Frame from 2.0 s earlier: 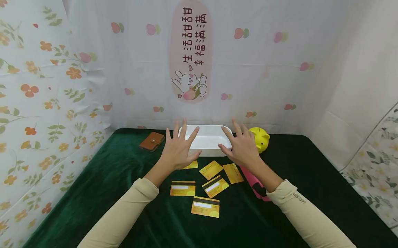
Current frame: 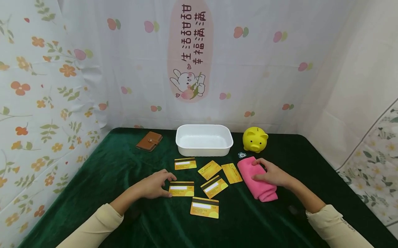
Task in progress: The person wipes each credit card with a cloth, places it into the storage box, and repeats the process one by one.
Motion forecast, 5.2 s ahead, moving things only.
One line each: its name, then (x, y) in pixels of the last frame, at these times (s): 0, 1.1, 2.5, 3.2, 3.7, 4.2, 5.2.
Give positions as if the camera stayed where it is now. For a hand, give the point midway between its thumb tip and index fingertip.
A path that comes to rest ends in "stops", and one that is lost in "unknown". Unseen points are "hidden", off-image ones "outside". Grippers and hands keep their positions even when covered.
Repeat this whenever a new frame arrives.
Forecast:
pink cloth with black edge: (257, 179) (254, 176) (234, 173) (225, 165) (223, 164) (221, 165) (228, 164)
gold credit card: (182, 189) (183, 188) (205, 163) (203, 160) (204, 164) (202, 164) (206, 160)
left hand: (176, 189) (177, 184) (200, 162) (207, 157) (207, 157) (207, 159) (204, 158)
right hand: (255, 171) (254, 165) (235, 164) (227, 159) (224, 158) (222, 159) (229, 158)

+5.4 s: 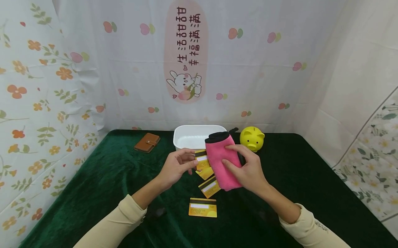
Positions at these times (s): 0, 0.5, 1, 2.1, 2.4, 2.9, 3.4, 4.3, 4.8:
pink cloth with black edge: (224, 162) (229, 161) (236, 160) (234, 163) (236, 162) (238, 160) (230, 162) (216, 163) (215, 163)
right hand: (227, 156) (232, 155) (238, 154) (236, 156) (238, 155) (242, 153) (234, 156) (219, 156) (218, 157)

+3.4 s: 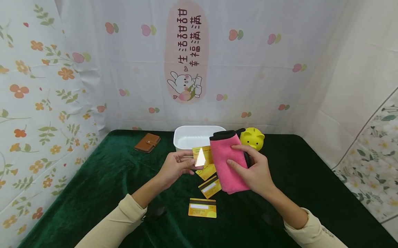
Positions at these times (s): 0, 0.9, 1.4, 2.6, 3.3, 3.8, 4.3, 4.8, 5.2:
pink cloth with black edge: (229, 163) (216, 163) (215, 163) (227, 159) (235, 158) (235, 160) stops
gold credit card: (204, 156) (199, 160) (198, 162) (202, 157) (201, 152) (196, 146) (191, 140) (199, 142) (199, 142)
left hand: (199, 157) (201, 162) (202, 161) (195, 160) (193, 155) (188, 147) (187, 141) (185, 148) (183, 154)
right hand: (234, 156) (219, 157) (218, 157) (229, 153) (238, 150) (239, 151) (237, 152) stops

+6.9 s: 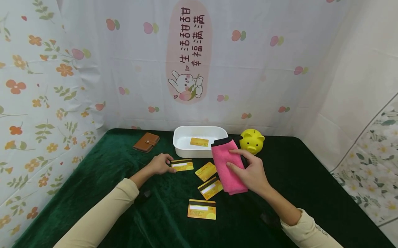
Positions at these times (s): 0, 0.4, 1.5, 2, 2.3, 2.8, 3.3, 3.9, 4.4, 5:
pink cloth with black edge: (229, 166) (229, 166) (227, 168) (224, 171) (220, 171) (217, 168) (213, 164) (209, 163) (211, 163) (216, 161)
gold credit card: (182, 165) (183, 165) (187, 162) (193, 162) (195, 163) (196, 161) (196, 160) (195, 165) (196, 163) (198, 158)
left hand: (176, 166) (176, 165) (179, 162) (184, 163) (187, 164) (191, 160) (194, 158) stops
right hand: (232, 159) (232, 159) (230, 160) (226, 162) (223, 163) (221, 160) (217, 156) (212, 156) (213, 156) (218, 155)

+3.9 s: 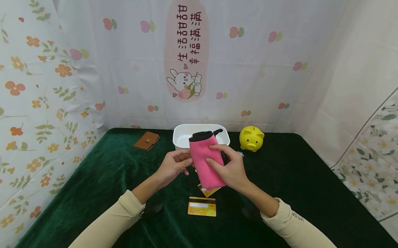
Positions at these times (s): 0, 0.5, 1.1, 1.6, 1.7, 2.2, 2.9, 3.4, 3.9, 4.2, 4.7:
pink cloth with black edge: (208, 161) (210, 160) (215, 159) (219, 157) (220, 157) (224, 157) (226, 158) (225, 159) (228, 158) (228, 157) (220, 162)
gold credit card: (193, 163) (194, 160) (195, 156) (197, 155) (197, 155) (198, 154) (202, 153) (197, 150) (199, 153) (199, 155) (197, 159)
right hand: (211, 154) (212, 154) (217, 152) (222, 151) (222, 150) (227, 149) (229, 150) (228, 151) (231, 150) (233, 150) (223, 155)

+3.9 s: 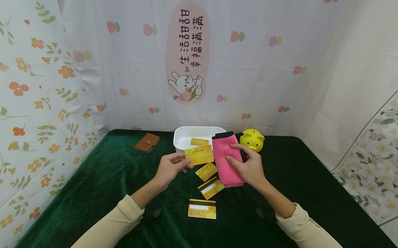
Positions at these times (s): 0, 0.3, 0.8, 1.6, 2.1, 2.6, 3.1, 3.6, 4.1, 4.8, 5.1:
pink cloth with black edge: (228, 160) (229, 159) (221, 164) (210, 166) (209, 167) (211, 165) (216, 163) (221, 163) (227, 162) (232, 165) (231, 165)
gold credit card: (200, 155) (199, 157) (197, 160) (195, 168) (194, 166) (194, 164) (196, 163) (198, 162) (199, 157) (194, 148) (194, 143)
left hand: (192, 158) (193, 159) (194, 161) (198, 164) (198, 164) (196, 164) (194, 164) (193, 164) (191, 160) (186, 149) (187, 144)
right hand: (231, 152) (233, 152) (224, 157) (213, 160) (212, 159) (213, 158) (219, 157) (224, 156) (229, 154) (235, 157) (234, 157)

